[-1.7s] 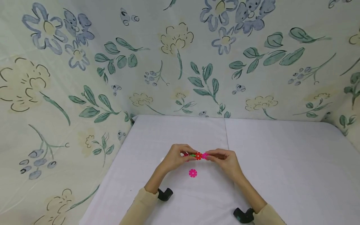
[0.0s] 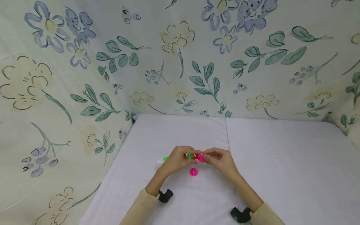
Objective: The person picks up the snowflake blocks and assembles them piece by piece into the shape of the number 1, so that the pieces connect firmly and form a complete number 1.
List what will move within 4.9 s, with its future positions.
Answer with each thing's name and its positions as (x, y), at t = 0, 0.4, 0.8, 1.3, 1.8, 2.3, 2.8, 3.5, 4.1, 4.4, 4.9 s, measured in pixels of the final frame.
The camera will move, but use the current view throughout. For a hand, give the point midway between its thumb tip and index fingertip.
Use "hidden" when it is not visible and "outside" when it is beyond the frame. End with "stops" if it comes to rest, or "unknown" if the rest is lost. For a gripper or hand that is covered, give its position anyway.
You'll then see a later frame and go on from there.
multicolored snowflake block chain: (188, 156) (183, 153) (181, 152) (180, 151) (180, 151) (183, 152) (184, 152) (186, 153) (190, 161) (195, 162) (200, 163)
pink snowflake block: (201, 157) (196, 153) (194, 152) (192, 150) (193, 151) (196, 153) (197, 154) (199, 154) (202, 146) stops
pink snowflake block: (193, 172) (193, 172) (193, 172) (194, 174) (199, 169) (205, 153) (205, 153) (205, 153) (207, 142) (205, 138) (204, 140)
left hand: (203, 158) (198, 154) (195, 153) (194, 151) (195, 152) (198, 154) (198, 155) (201, 155) (202, 147) (204, 146) (204, 149)
right hand: (206, 156) (204, 162) (197, 172) (196, 175) (201, 168) (210, 154) (210, 154) (210, 154) (214, 146) (207, 150) (208, 151)

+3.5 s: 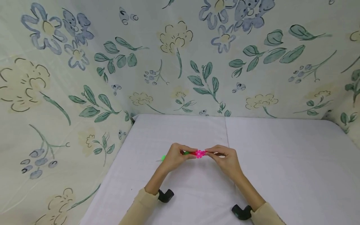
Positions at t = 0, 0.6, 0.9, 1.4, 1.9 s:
multicolored snowflake block chain: (185, 153) (189, 161) (194, 162) (199, 163) (203, 162)
pink snowflake block: (199, 154) (201, 146) stops
pink snowflake block: (204, 153) (206, 142) stops
left hand: (200, 155) (201, 147) (203, 145) (204, 149) (203, 150)
right hand: (209, 153) (213, 146) (206, 150) stops

